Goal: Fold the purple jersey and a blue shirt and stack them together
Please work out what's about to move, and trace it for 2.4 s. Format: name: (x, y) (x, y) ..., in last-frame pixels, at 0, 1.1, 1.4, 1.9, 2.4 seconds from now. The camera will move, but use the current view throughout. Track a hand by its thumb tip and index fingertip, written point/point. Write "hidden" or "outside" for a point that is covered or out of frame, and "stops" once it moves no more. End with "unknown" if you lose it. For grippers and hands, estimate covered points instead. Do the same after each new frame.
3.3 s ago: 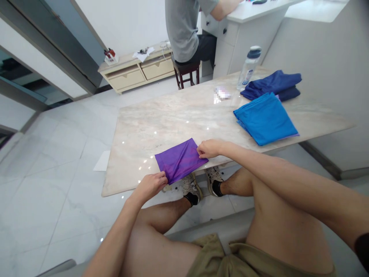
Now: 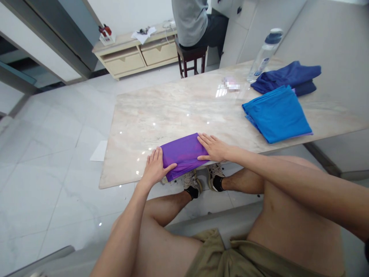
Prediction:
purple jersey: (184, 155) (134, 158) (128, 159) (127, 156) (125, 155)
left hand: (175, 162)/(161, 146) (119, 163)/(117, 166) (116, 166)/(104, 170) (141, 163)/(137, 152) (120, 163)/(108, 161)
right hand: (197, 158)/(197, 138) (198, 148)/(197, 141) (195, 150)/(195, 142) (196, 151)/(195, 144) (199, 150)/(198, 144)

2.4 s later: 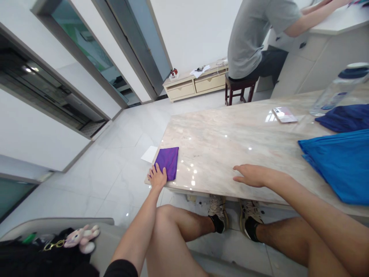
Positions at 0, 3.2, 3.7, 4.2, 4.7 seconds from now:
bright blue T-shirt with white logos: (342, 163) (269, 162) (330, 151) (279, 194) (245, 23)
left hand: (163, 167)/(156, 164) (234, 134)/(211, 127) (152, 55)/(149, 72) (169, 129)/(167, 134) outside

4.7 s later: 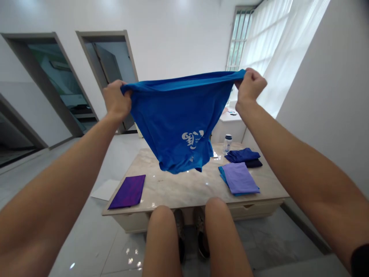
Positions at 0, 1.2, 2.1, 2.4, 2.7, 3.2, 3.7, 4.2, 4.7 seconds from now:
bright blue T-shirt with white logos: (180, 122) (188, 180) (189, 182) (189, 182) (189, 182) (189, 182) (189, 182) (193, 184) (194, 188)
left hand: (131, 91)/(129, 89) (166, 189)/(165, 187) (134, 203)/(136, 203) (137, 195)/(136, 193) (138, 192)/(137, 196) (142, 193)/(140, 186) (133, 196)/(128, 192) (164, 178)/(164, 177) (181, 173)/(182, 172)

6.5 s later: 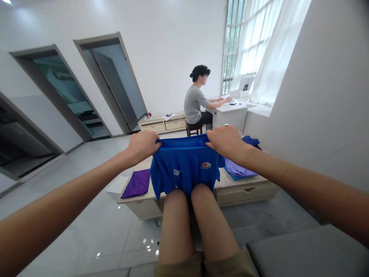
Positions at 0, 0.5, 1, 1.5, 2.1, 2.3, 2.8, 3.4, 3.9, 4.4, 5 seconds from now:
bright blue T-shirt with white logos: (187, 165) (186, 171) (184, 176) (186, 171) (184, 177) (184, 178) (186, 178) (185, 175) (184, 170) (187, 175) (184, 172)
left hand: (158, 144)/(156, 145) (158, 139)/(158, 146) (154, 138)/(155, 142) (159, 136)/(157, 145) (158, 145)/(152, 155) (157, 157)/(150, 161) (147, 165)/(143, 167) (143, 166)/(143, 170) (155, 149)/(154, 152) (164, 157)/(162, 154) (169, 189)/(166, 183)
right hand: (207, 140)/(210, 137) (200, 123)/(200, 122) (205, 127)/(204, 133) (201, 127)/(208, 136) (201, 142)/(210, 143) (207, 153)/(212, 150) (223, 141)/(217, 140) (226, 151)/(226, 152) (205, 140)/(208, 141) (197, 147)/(198, 147) (205, 185)/(205, 178)

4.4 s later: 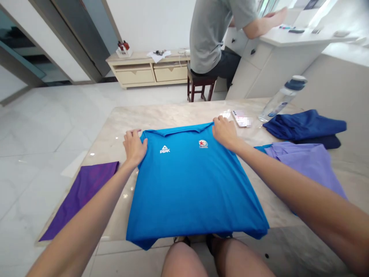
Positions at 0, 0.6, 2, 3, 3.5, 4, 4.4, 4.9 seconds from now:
bright blue T-shirt with white logos: (191, 185) (188, 183) (187, 186) (189, 189) (190, 189) (191, 191) (189, 193) (188, 190)
left hand: (146, 140)/(141, 132) (154, 215)/(148, 196) (161, 172)/(157, 159) (148, 194)/(150, 181) (148, 194)/(151, 182) (147, 194)/(152, 183) (148, 194)/(152, 183) (148, 194)/(154, 180)
right hand: (214, 126)/(215, 124) (229, 214)/(225, 192) (210, 174)/(209, 160) (247, 160)/(243, 150) (257, 146)/(251, 146) (248, 154)/(251, 159) (232, 150)/(236, 152) (213, 179)/(211, 164)

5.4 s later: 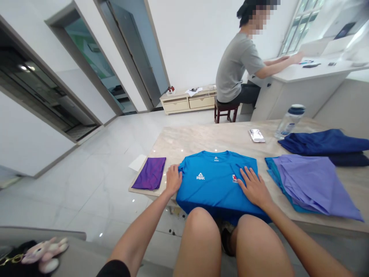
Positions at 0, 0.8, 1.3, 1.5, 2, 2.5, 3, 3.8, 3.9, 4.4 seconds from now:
bright blue T-shirt with white logos: (218, 182) (215, 183) (214, 182) (218, 183) (218, 186) (218, 187) (213, 164) stops
left hand: (181, 173)/(180, 166) (176, 165)/(169, 167) (182, 162)/(177, 165) (195, 158)/(192, 159) (197, 154)/(192, 152) (199, 165)/(195, 164) (193, 123)/(188, 122) (181, 169)/(183, 169) (179, 172)/(182, 173) (183, 181)/(184, 179)
right hand: (238, 180)/(239, 170) (238, 179)/(239, 169) (238, 179)/(239, 169) (238, 180)/(239, 170) (244, 160)/(245, 153) (246, 170)/(247, 166) (240, 120)/(239, 116) (256, 174)/(251, 176) (258, 179)/(255, 182) (260, 187)/(253, 184)

